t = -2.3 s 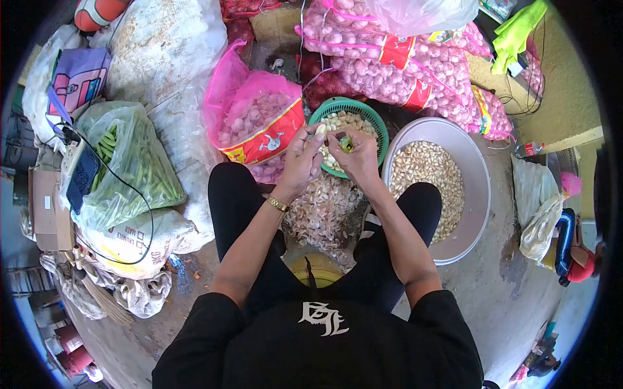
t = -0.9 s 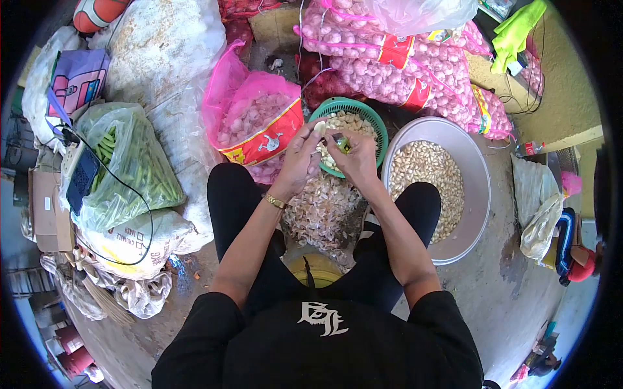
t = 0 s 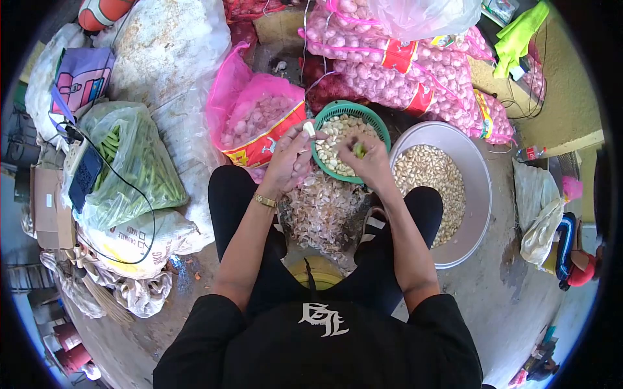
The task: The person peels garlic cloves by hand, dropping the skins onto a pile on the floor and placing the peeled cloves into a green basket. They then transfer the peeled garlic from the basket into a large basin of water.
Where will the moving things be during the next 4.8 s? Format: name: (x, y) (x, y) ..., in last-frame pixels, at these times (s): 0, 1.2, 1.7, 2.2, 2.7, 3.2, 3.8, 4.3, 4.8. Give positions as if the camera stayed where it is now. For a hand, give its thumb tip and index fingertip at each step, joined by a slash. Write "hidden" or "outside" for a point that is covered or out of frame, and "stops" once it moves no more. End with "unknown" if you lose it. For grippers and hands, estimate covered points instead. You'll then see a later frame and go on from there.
small knife with yellow-green handle: (359, 150) (354, 144) (352, 151) (352, 151) (342, 166) (348, 156) (353, 150) stops
garlic clove: (310, 128) (321, 136) (318, 147) (319, 150) (309, 135) (313, 137) (323, 140) (321, 149) (325, 139)
left hand: (304, 130)/(316, 125) (313, 136)/(319, 136) (312, 140)/(318, 146) (316, 143)/(318, 150) (303, 131)/(308, 132) (307, 136)/(313, 133) (318, 147)/(315, 135) (313, 148)/(316, 141) (325, 157)/(320, 140)
right hand: (341, 150)/(343, 148) (332, 135)/(332, 134) (330, 151)/(330, 142) (333, 153)/(330, 146) (333, 168)/(330, 160) (324, 158)/(325, 150) (328, 148)/(326, 137) (328, 148)/(324, 145) (334, 138)/(331, 143)

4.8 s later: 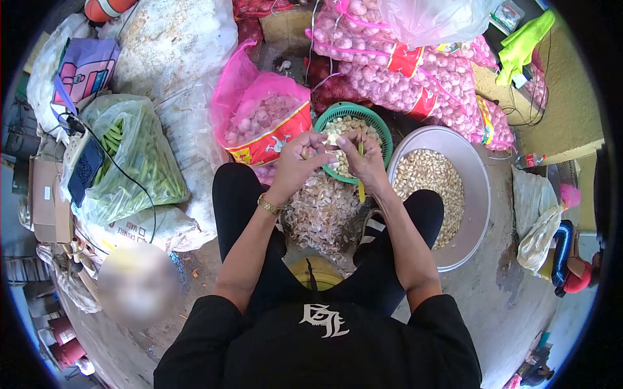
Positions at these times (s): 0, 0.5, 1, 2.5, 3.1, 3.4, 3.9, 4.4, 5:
small knife with yellow-green handle: (360, 151) (356, 153) (357, 154) (347, 161) (365, 154) (381, 142) (341, 157) stops
garlic clove: (333, 140) (326, 144) (330, 143) (323, 156) (339, 147) hidden hidden hidden hidden
garlic clove: hidden hidden hidden hidden (292, 161) (301, 156) (311, 159) (318, 155) (317, 162)
left hand: (333, 158)/(328, 140) (320, 147)/(321, 141) (300, 137)/(298, 138) (317, 142)/(317, 145) (304, 168)/(299, 153) (308, 162)/(305, 149) (316, 163)/(311, 140) (315, 163)/(317, 152) (315, 167)/(314, 164)
right hand: (341, 139)/(338, 144) (332, 147)/(333, 150) (335, 146)/(331, 142) (318, 160)/(320, 154) (339, 151)/(337, 144) (369, 132)/(375, 125) (320, 160)/(321, 156) (323, 156)/(323, 155) (324, 156)/(324, 158)

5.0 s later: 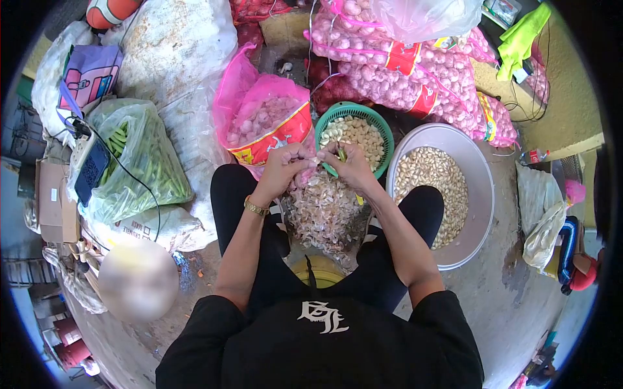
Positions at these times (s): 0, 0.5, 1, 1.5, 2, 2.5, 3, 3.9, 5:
small knife with yellow-green handle: (341, 154) (341, 146) (340, 149) (330, 144) (331, 147) (331, 153) (329, 151) (322, 177) (354, 149)
garlic clove: (314, 159) (315, 153) (314, 147) (316, 144) (317, 147) (317, 152) (316, 151) (297, 138) (314, 145)
left hand: (312, 164)/(311, 162) (316, 155)/(317, 152) (314, 151)/(314, 149) (312, 148)/(315, 143) (315, 152)/(318, 145) (318, 155)/(319, 147) (314, 154)/(321, 149) (291, 139)/(302, 132) (306, 139)/(322, 140)
right hand: (321, 154)/(322, 156) (332, 149)/(329, 152) (323, 149)/(320, 151) (326, 147)/(325, 152) (323, 147)/(318, 155) (319, 153)/(325, 155) (320, 152)/(324, 156) (310, 183)/(317, 174) (334, 143)/(338, 134)

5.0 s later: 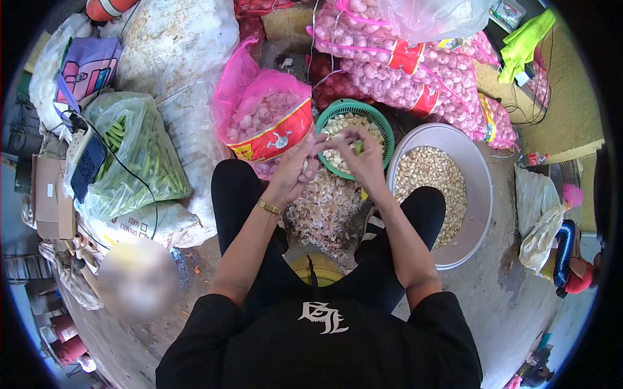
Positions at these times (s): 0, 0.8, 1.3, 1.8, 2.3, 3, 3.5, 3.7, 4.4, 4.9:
small knife with yellow-green handle: (357, 148) (346, 157) (344, 159) (341, 147) (335, 156) (336, 153) (335, 177) (336, 181) (333, 180) (347, 163)
garlic clove: (317, 142) (318, 145) (316, 157) (312, 152) (320, 160) (323, 156) (309, 151) (297, 144) (297, 142) (317, 153)
left hand: (309, 136)/(325, 138) (308, 136)/(314, 123) (308, 154)/(310, 151) (303, 151)/(310, 150) (314, 155)/(319, 160) (320, 158)/(328, 152) (304, 150)/(305, 141) (293, 144)/(296, 135) (293, 145)/(300, 132) (314, 158)/(315, 138)
right hand: (337, 141)/(341, 132) (325, 150)/(324, 144) (324, 158)/(325, 154) (336, 149)/(332, 151) (327, 162)/(330, 158) (327, 158)/(334, 154) (324, 180)/(326, 168) (324, 189)/(331, 176) (323, 188)/(328, 173) (325, 157)/(326, 151)

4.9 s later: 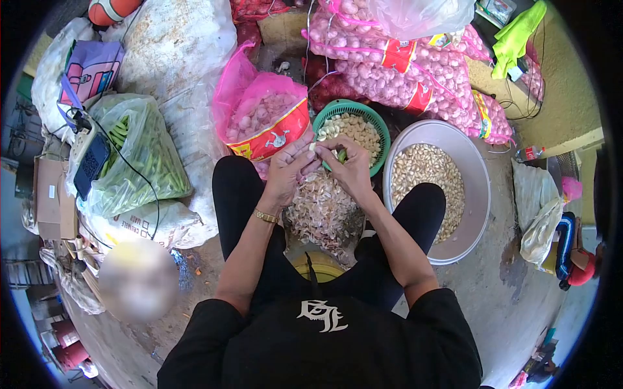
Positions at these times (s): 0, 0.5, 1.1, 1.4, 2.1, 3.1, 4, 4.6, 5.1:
small knife with yellow-green handle: (342, 155) (346, 152) (385, 188) (396, 187) (407, 176) (412, 193) (447, 203) (442, 199) (439, 196)
garlic clove: (312, 147) (323, 148) (360, 152) (388, 158) (378, 156) hidden hidden hidden hidden
left hand: (310, 151)/(311, 133) (319, 154)/(320, 133) (355, 153)/(362, 134) (387, 166)/(392, 148) (381, 159)/(380, 150) (391, 155)/(389, 150) (426, 184)/(423, 186) (421, 190)/(422, 191) (426, 186)/(424, 190)
right hand: (320, 149)/(322, 144) (328, 147)/(325, 147) (372, 185)/(377, 184) (381, 188)/(385, 185) (395, 190)/(396, 183) (410, 195)/(408, 190) (444, 202)/(446, 202) (438, 199)/(443, 198) (433, 193)/(435, 195)

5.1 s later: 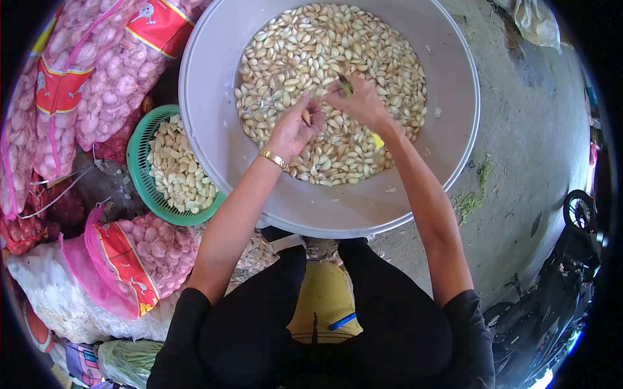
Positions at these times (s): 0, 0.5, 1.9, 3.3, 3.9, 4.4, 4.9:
small knife with yellow-green handle: (348, 88) (384, 100) (330, 157) (343, 131) (332, 145) (336, 76) (337, 57)
handful of garlic cloves: (308, 117) (304, 124) (279, 112) (255, 110) (262, 112) (280, 112) (285, 117)
left hand: (310, 98)/(316, 101) (312, 98)/(316, 106) (271, 91)/(277, 100) (246, 81)/(251, 97) (251, 85)/(259, 92) (270, 90)/(281, 97) (284, 99)/(286, 100)
right hand: (331, 98)/(342, 91) (372, 96)/(377, 93) (330, 159)/(326, 150) (335, 134)/(336, 124) (326, 157)/(330, 142) (317, 74)/(322, 67) (324, 65)/(332, 59)

